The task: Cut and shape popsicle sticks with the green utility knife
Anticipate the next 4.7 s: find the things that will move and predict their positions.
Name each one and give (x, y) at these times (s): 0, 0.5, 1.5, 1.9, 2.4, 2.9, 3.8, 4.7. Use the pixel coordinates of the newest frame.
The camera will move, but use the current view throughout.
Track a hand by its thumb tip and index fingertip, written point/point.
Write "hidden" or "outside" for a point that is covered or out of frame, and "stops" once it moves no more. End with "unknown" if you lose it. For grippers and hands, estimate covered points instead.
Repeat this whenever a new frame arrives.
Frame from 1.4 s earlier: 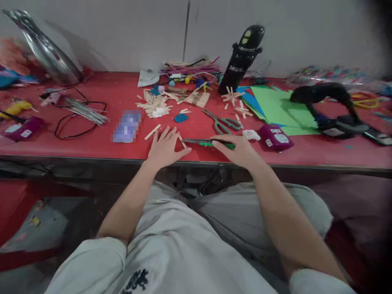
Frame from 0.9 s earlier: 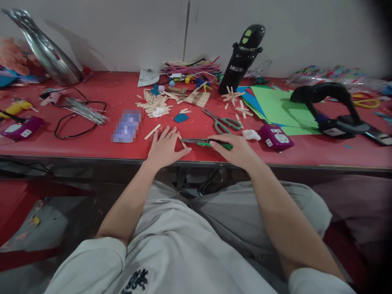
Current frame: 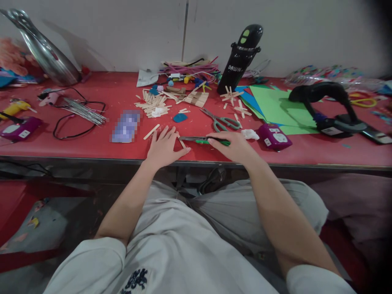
green utility knife: (205, 141) (206, 141) (213, 132) (214, 128) (209, 130) (208, 130) (208, 135) (203, 137)
right hand: (210, 140)/(206, 137) (210, 141)/(205, 137) (217, 133)/(219, 125) (217, 127)/(219, 124) (212, 132)/(213, 127) (212, 132)/(212, 127) (204, 137)/(203, 134) (187, 136)/(186, 141)

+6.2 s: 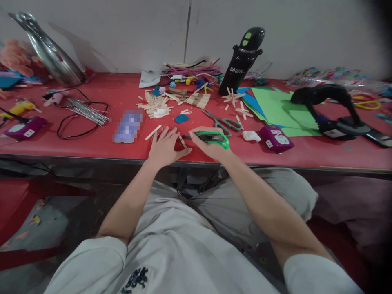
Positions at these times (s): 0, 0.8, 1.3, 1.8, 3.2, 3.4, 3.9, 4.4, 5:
green utility knife: (208, 136) (205, 140) (206, 141) (211, 137) (206, 140) (206, 140) (207, 141) (210, 134) (217, 129)
left hand: (191, 149)/(181, 136) (188, 150)/(181, 138) (188, 149)/(182, 138) (190, 148)/(181, 136) (188, 149)/(182, 138) (189, 149)/(182, 139) (190, 148)/(182, 137) (192, 150)/(182, 136) (187, 155)/(185, 138)
right hand: (191, 133)/(191, 138) (189, 139)/(187, 144) (190, 139)/(188, 145) (194, 133)/(192, 137) (190, 139)/(189, 146) (190, 140)/(188, 146) (190, 141)/(189, 147) (193, 131)/(193, 136) (198, 136)/(197, 136)

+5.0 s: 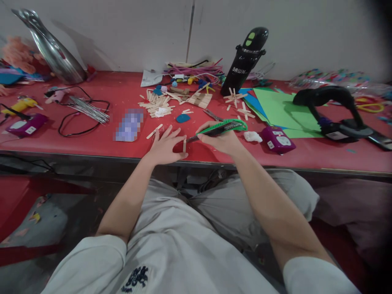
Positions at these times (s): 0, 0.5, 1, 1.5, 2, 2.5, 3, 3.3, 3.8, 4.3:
green utility knife: (218, 129) (219, 127) (218, 128) (220, 127) (217, 130) (212, 132) stops
right hand: (199, 136)/(198, 135) (196, 128)/(202, 132) (196, 127)/(200, 134) (195, 126)/(199, 132) (192, 128)/(197, 134) (191, 131)/(195, 136) (188, 131)/(192, 138) stops

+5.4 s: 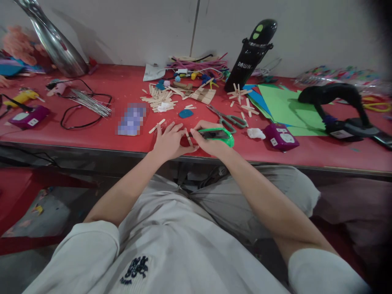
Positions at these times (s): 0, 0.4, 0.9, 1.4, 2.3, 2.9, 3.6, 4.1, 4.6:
green utility knife: (213, 135) (213, 140) (212, 143) (215, 141) (216, 134) (214, 136) (213, 139) (213, 141) (213, 142)

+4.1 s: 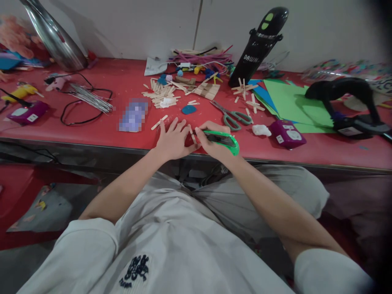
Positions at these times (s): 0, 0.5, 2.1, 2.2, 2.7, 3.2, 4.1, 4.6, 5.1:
green utility knife: (217, 138) (218, 139) (218, 144) (218, 145) (221, 145) (231, 133) (226, 123) (225, 121) (232, 115)
right hand: (196, 128)/(200, 137) (197, 128)/(200, 137) (198, 133)/(201, 140) (198, 133)/(201, 141) (200, 134)/(203, 142) (208, 122)/(209, 130) (201, 124)/(205, 123) (202, 125)/(208, 127) (207, 116)/(218, 124)

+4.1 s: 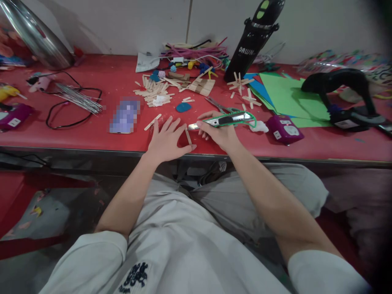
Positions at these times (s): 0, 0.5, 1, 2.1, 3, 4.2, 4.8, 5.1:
green utility knife: (222, 121) (221, 119) (228, 112) (220, 111) stops
right hand: (196, 123)/(200, 122) (197, 124)/(203, 126) (202, 114)/(214, 122) (194, 117)/(204, 128) (190, 120)/(199, 129) (191, 121)/(202, 128) stops

